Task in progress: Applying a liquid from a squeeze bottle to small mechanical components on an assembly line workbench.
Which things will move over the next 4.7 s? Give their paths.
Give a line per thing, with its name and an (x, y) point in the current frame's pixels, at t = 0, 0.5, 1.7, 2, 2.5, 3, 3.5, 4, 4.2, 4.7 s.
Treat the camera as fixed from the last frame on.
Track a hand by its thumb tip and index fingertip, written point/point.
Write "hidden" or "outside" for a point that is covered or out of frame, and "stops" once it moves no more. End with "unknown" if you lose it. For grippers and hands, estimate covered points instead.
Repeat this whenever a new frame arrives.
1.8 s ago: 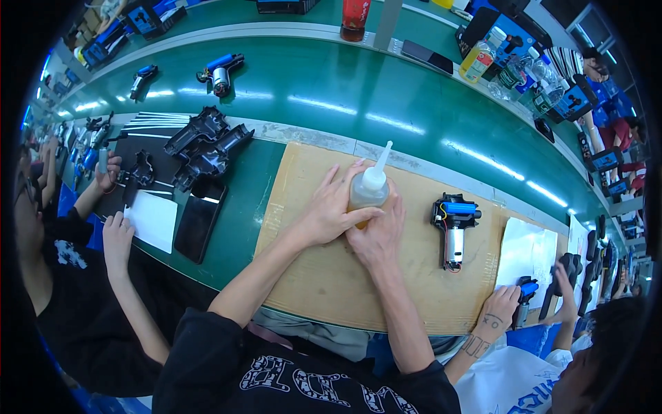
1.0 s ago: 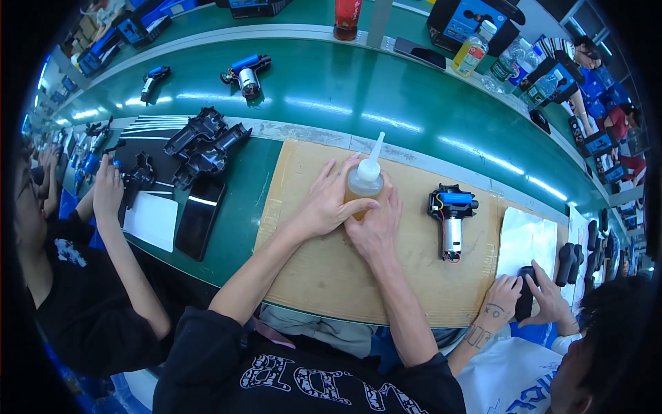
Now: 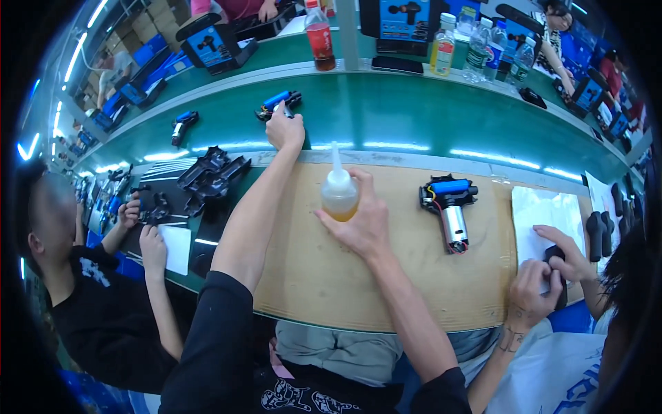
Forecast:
squeeze bottle of yellow liquid: (339, 195) (368, 185) (389, 238) stops
black motor assembly with blue battery: (279, 106) (297, 140) (253, 294) (271, 287) (268, 288) (265, 277) (299, 271) (320, 266) (322, 269) (296, 284)
left hand: (300, 116)/(277, 103) (308, 157)/(297, 136) (297, 274)/(291, 250) (297, 270)/(291, 245) (314, 284)/(301, 261) (315, 285)/(304, 263) (310, 285)/(300, 262) (306, 283)/(296, 260) (308, 284)/(298, 258) (312, 281)/(304, 256)
right hand: (319, 211)/(348, 171) (345, 194)/(384, 164) (329, 309)/(341, 277) (328, 307)/(340, 276) (349, 314)/(353, 280) (327, 282)/(316, 270) (320, 285)/(314, 272) (318, 281)/(319, 274) (320, 283)/(319, 275) (282, 143)/(295, 107)

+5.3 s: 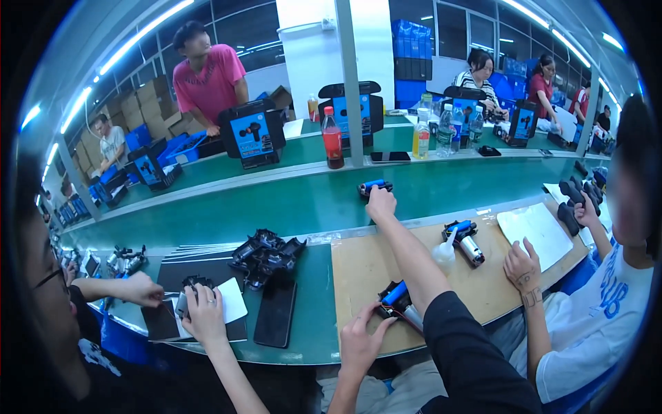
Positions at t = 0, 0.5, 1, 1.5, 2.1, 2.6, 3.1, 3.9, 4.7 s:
squeeze bottle of yellow liquid: (443, 256) (443, 256) (443, 256) (431, 267) (475, 295) (472, 318) (457, 316) (458, 322) (452, 323)
black motor assembly with blue battery: (374, 189) (356, 242) (365, 242) stops
left hand: (392, 318)/(377, 304) (385, 319)/(370, 305) (386, 319)/(371, 303) (378, 327)/(364, 313) (399, 321)/(384, 302) (393, 329)/(381, 311) (391, 328)/(383, 307) (398, 325)/(385, 306) (389, 331)/(381, 311)
right hand: (371, 199)/(374, 189) (361, 254)/(356, 242) (455, 285)/(477, 257) (421, 289)/(434, 261) (478, 311)/(487, 280) (484, 333)/(492, 298) (461, 345)/(469, 311) (458, 343)/(472, 301) (454, 352)/(465, 312)

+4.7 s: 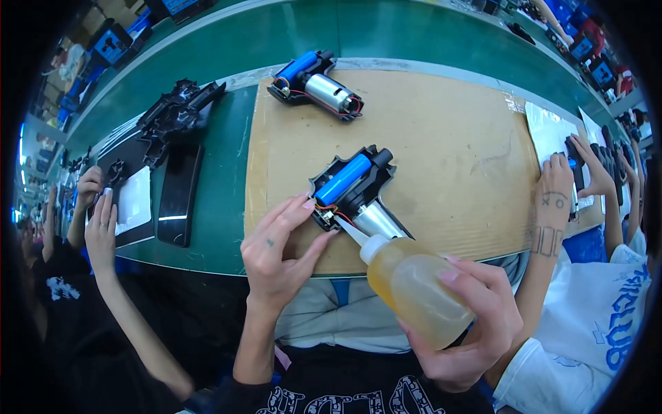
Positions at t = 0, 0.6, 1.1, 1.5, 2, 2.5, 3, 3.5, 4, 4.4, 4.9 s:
squeeze bottle of yellow liquid: (416, 288) (414, 288) (418, 291) (409, 291) (408, 284) (414, 273) (446, 234) (500, 272) (484, 254) (463, 247) (432, 292)
black motor assembly with blue battery: (357, 196) (354, 193) (354, 194) (354, 195) (358, 190) (359, 187) (363, 197) (419, 143) (470, 98) stops
black motor assembly with blue battery: (313, 84) (313, 84) (313, 84) (313, 84) (313, 84) (313, 84) (313, 84) (313, 84) (310, 76) (318, 178) (325, 199)
left hand: (329, 234)/(312, 204) (326, 233)/(308, 205) (325, 233)/(308, 205) (326, 232)/(307, 204) (328, 230)/(318, 191) (329, 229)/(320, 189) (335, 244)/(342, 201) (440, 190)/(435, 184) (312, 109)/(340, 83) (335, 223)/(358, 197) (300, 234)/(276, 208)
right hand: (408, 319)/(448, 270) (400, 316)/(442, 279) (402, 319)/(449, 282) (401, 317)/(438, 278) (408, 311)/(437, 273) (408, 306)/(446, 256) (423, 263)/(480, 220) (477, 299)/(527, 266) (460, 271)/(508, 254) (441, 271)/(493, 243) (403, 323)/(475, 285)

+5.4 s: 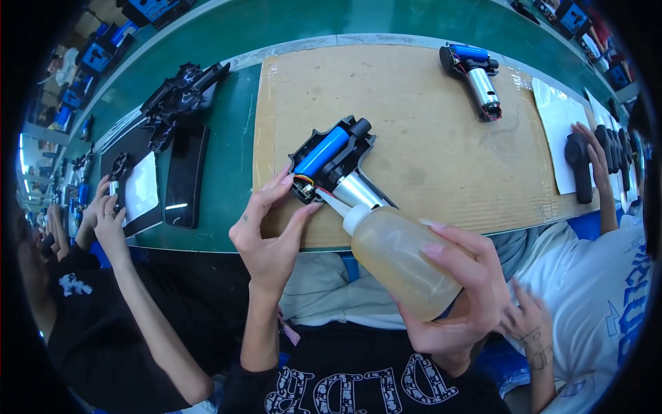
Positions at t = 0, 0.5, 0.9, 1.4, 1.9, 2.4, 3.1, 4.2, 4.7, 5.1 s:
squeeze bottle of yellow liquid: (403, 259) (399, 257) (402, 263) (401, 262) (384, 256) (401, 238) (468, 218) (536, 233) (517, 202) (417, 156)
black motor assembly with blue battery: (335, 167) (334, 170) (332, 169) (335, 166) (333, 164) (334, 160) (344, 165) (445, 96) (482, 80) (482, 80)
left hand: (313, 207)/(291, 181) (309, 208)/(287, 182) (308, 208)/(285, 181) (307, 211)/(301, 162) (305, 207)/(302, 157) (306, 206)/(301, 158) (350, 228)/(380, 191) (466, 140)/(467, 134) (435, 112)/(427, 121) (590, 346)/(594, 322)
right hand: (398, 285)/(428, 247) (403, 280)/(410, 243) (390, 287)/(428, 253) (391, 286)/(428, 254) (385, 279)/(398, 245) (388, 265)/(434, 226) (450, 243)/(497, 208) (510, 259)/(558, 231) (511, 224)/(539, 203) (412, 178)/(445, 138)

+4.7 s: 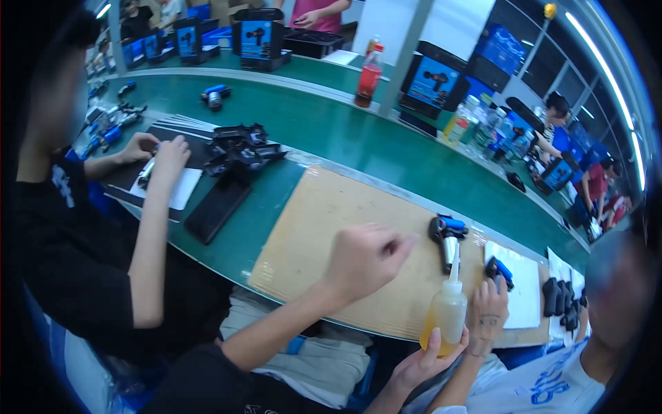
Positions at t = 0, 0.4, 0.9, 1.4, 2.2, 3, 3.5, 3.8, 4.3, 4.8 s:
squeeze bottle of yellow liquid: (445, 319) (381, 271) (407, 289) (407, 289) (408, 288) (412, 295) (406, 292) (412, 296) (431, 299) (443, 297)
black motor assembly with blue battery: (215, 96) (215, 96) (215, 96) (215, 96) (215, 96) (215, 96) (215, 96) (215, 96) (215, 96) (313, 128)
left hand: (402, 245)/(395, 249) outside outside outside (129, 165)/(135, 156) outside (224, 177)/(238, 144) (467, 302)/(468, 296) (339, 258)/(362, 248) (400, 147)/(401, 131)
right hand: (435, 331)/(464, 323) (373, 282)/(404, 265) (393, 302)/(431, 286) (393, 304)/(432, 289) (397, 299)/(435, 284) (398, 305)/(436, 290) (393, 305)/(431, 288) (399, 309)/(438, 293) (433, 315)/(443, 300) (449, 317)/(463, 307)

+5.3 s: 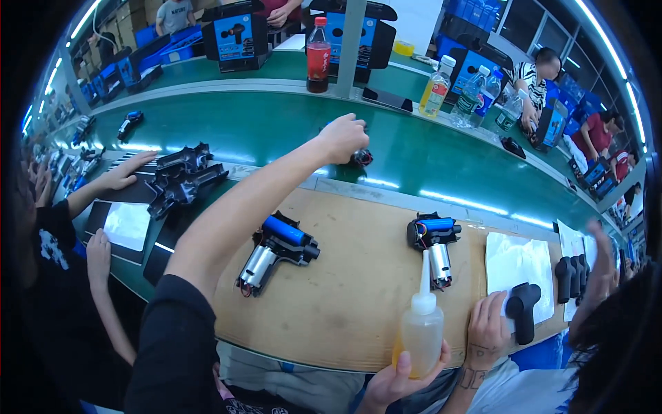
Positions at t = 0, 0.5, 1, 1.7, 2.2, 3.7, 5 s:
squeeze bottle of yellow liquid: (420, 336) (435, 351) (389, 388) (353, 392) (342, 393) (347, 397) (370, 381)
black motor assembly with blue battery: (357, 148) (331, 303) (329, 311) (335, 310) stops
left hand: (340, 150)/(353, 150) (333, 338)/(347, 329) (293, 328)/(279, 286) (301, 324)/(301, 294) (298, 326)/(299, 298) (301, 323)/(304, 297) (303, 327)/(315, 300)
right hand: (403, 352)/(443, 337) (427, 369)/(452, 348) (372, 406)/(426, 380) (343, 405)/(381, 388) (341, 403)/(362, 391) (339, 406)/(369, 395) (357, 398)/(394, 376)

